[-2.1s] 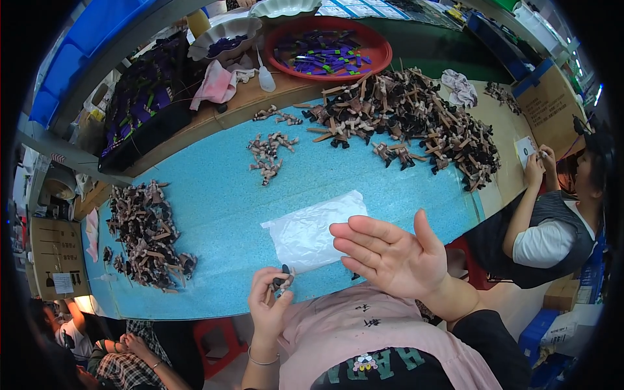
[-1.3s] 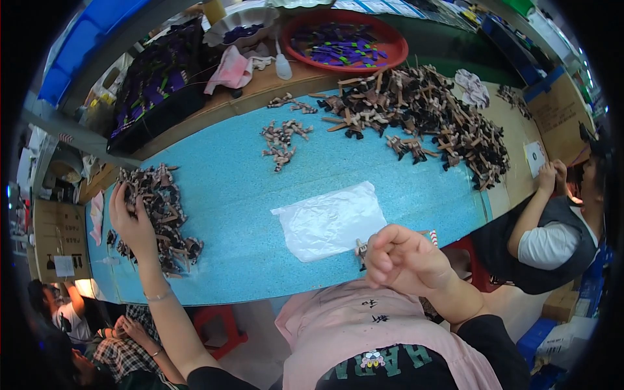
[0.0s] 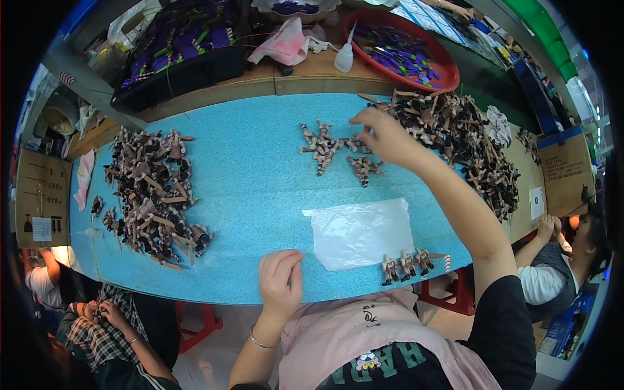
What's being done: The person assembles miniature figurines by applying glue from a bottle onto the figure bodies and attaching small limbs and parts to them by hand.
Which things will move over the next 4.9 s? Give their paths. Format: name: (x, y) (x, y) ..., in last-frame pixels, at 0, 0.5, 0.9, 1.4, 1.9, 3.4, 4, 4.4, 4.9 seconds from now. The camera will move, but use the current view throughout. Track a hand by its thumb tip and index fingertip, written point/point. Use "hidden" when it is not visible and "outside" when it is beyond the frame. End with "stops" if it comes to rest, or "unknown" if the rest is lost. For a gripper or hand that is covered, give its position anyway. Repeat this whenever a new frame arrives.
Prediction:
figurine body with black boots and sword: (390, 269) (390, 269) (390, 269) (390, 269) (391, 272) (354, 288) (353, 283) (367, 310) (369, 302)
small striped figurine limb: (357, 146) (357, 146) (367, 140) (403, 213) (382, 219) (360, 292) (342, 294) (351, 318) (358, 311)
left hand: (299, 263)/(301, 257) (295, 263)/(298, 257) (292, 263)/(296, 256) (380, 288)/(388, 261) (377, 288)/(385, 261) (344, 296)/(348, 280) (338, 294)/(335, 280) (353, 303)/(352, 292) (364, 309)/(355, 290)
right hand: (366, 131)/(356, 119) (367, 139)/(366, 131) (384, 139)/(386, 130) (404, 215)/(401, 206) (383, 223)/(381, 218) (361, 298)/(357, 288) (382, 279)/(380, 266) (372, 303)/(370, 311) (370, 310)/(370, 305)

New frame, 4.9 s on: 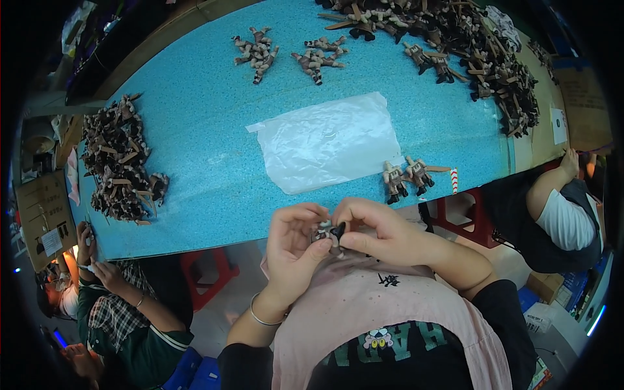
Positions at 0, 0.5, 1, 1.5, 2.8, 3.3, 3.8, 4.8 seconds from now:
figurine body with black boots and sword: (329, 235) (328, 232) (325, 235) (294, 223) (168, 202) (164, 193) stops
figurine body with black boots and sword: (394, 181) (394, 181) (394, 181) (394, 181) (394, 181) (394, 181) (368, 191) (337, 216)
small striped figurine limb: (331, 246) (327, 244) (327, 245) (305, 229) hidden hidden hidden hidden
small striped figurine limb: (309, 66) (309, 66) (309, 66) (309, 66) (352, 127) (384, 107) (408, 147) (352, 215)
left hand: (332, 245)/(318, 219) (335, 260)/(333, 225) (341, 255)/(332, 224) (313, 243)/(302, 220) (180, 198)/(165, 191) (315, 218)/(307, 188) (361, 214)/(359, 177) (339, 232)/(330, 202)
right hand: (341, 245)/(344, 237) (342, 247)/(329, 213) (340, 243)/(324, 219) (338, 115)/(329, 102) (348, 131)/(345, 124) (378, 115)/(374, 108) (415, 144)/(395, 139) (352, 229)/(344, 214)

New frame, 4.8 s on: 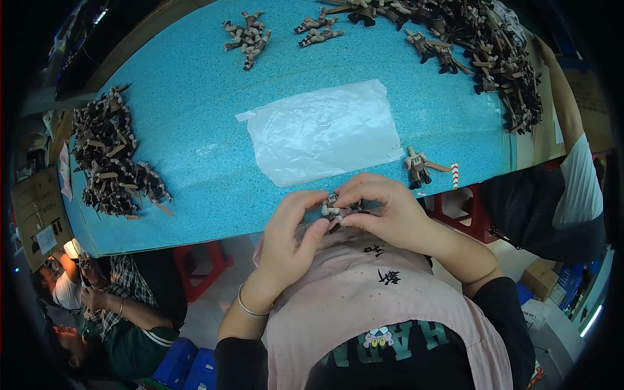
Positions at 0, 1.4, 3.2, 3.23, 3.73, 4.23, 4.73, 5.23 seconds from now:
figurine body with black boots and sword: (331, 211) (335, 233) (320, 225) (320, 224) (274, 224) (264, 219) (271, 218) (282, 219)
small striped figurine limb: (347, 210) (335, 246) (322, 237) (321, 236) (281, 229) (270, 226) (278, 227) (289, 228)
small striped figurine limb: (320, 38) (320, 38) (320, 38) (320, 38) (318, 36) (323, 51) (361, 84) (342, 118)
left hand: (333, 227)/(324, 195) (329, 238)/(327, 221) (338, 248)/(328, 216) (338, 248)/(328, 216) (294, 247)/(280, 219) (287, 242)/(272, 216) (292, 243)/(280, 216) (299, 244)/(287, 215)
right hand: (347, 224)/(338, 208) (349, 232)/(349, 234) (334, 233)/(321, 209) (334, 232)/(320, 207) (332, 45)/(325, 35) (338, 51)/(332, 44) (355, 92)/(358, 78) (348, 120)/(340, 114)

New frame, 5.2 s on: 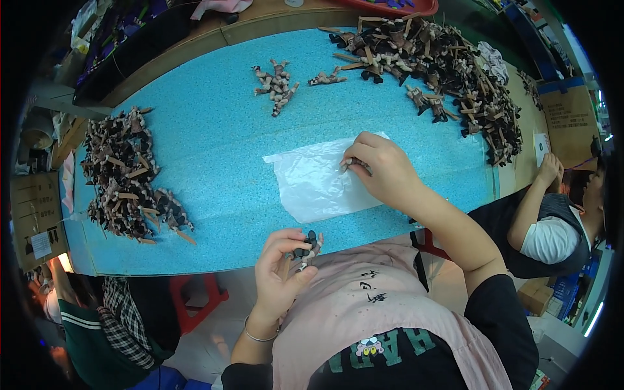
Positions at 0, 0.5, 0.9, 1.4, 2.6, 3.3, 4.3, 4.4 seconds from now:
figurine body with black boots and sword: (306, 249) (295, 242) (209, 222) (105, 189) hidden hidden hidden hidden
figurine body with black boots and sword: (414, 205) (414, 205) hidden hidden (376, 241) (372, 240) stops
small striped figurine limb: (311, 256) (302, 247) (215, 227) hidden hidden hidden hidden hidden
small striped figurine limb: (355, 164) (371, 158) (375, 171) (390, 178) (402, 230) (389, 241) (374, 252) (374, 254)
left hand: (318, 271)/(307, 246) (310, 263)/(297, 239) (231, 230)/(211, 217) (114, 181)/(93, 180) (368, 259)/(369, 218) (367, 257)/(367, 223) (350, 250)/(348, 237) (350, 252)/(349, 239)
right hand: (356, 165)/(351, 160) (369, 167)/(364, 155) (372, 178)/(365, 164) (393, 175)/(381, 168) (401, 238)/(393, 226) (382, 255)/(378, 240) (388, 241)/(381, 254) (387, 243)/(381, 257)

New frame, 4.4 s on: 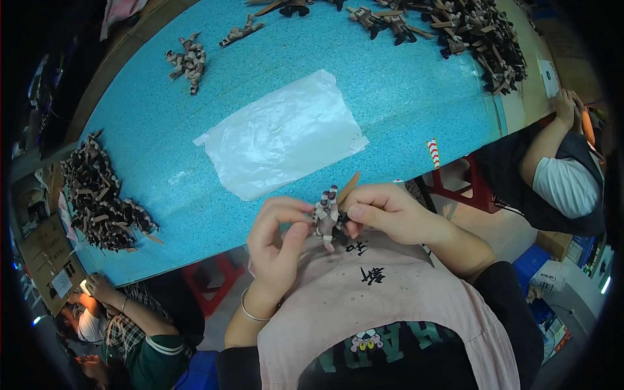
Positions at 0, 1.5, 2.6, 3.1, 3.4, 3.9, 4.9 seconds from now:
figurine body with black boots and sword: (331, 217) (330, 228) (326, 235) (322, 230) (319, 226) (228, 215) (100, 232)
small striped figurine limb: (327, 232) (333, 236) (332, 243) (330, 238) (328, 233) (249, 214) hidden
left hand: (309, 227)/(304, 213) (335, 245)/(316, 205) (343, 255)/(335, 218) (341, 251)/(334, 216) (339, 248)/(332, 215) (259, 229)/(244, 199) (108, 225)/(102, 223)
right hand: (349, 213)/(347, 229) (344, 244)/(339, 221) (342, 240)/(321, 214) (340, 234)/(318, 211) (339, 233)/(317, 207) (340, 203)/(325, 180) (311, 195)/(305, 195)

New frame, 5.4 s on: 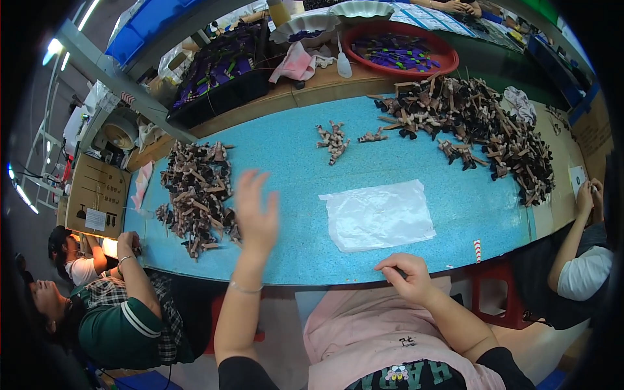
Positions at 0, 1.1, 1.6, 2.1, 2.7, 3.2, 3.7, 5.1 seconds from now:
bunch of small striped figurine limbs: (334, 149) (322, 169) (316, 166) (330, 162) stops
figurine body with black boots and sword: (449, 151) (449, 151) (447, 168) (455, 207) (388, 270) (359, 262) (358, 257) hidden
figurine body with black boots and sword: (466, 157) (466, 157) (464, 173) (468, 212) (433, 247) (376, 264) (376, 258) hidden
dark figurine body with black boots: hidden hidden hidden hidden hidden hidden (519, 198) (478, 229)
left hand: (274, 194)/(263, 175) (314, 171)/(321, 163) (300, 155)/(305, 150) (441, 215)/(445, 190) (384, 282)/(397, 249) (361, 277)/(358, 247) (333, 264)/(333, 247) (439, 235)/(456, 213)
right hand: (384, 272)/(378, 270) (431, 235)/(427, 227) (444, 188)/(447, 161) (467, 229)/(466, 198) (440, 262)/(436, 235) (397, 270)/(392, 249) (511, 194)/(529, 184) (477, 244)/(479, 219)

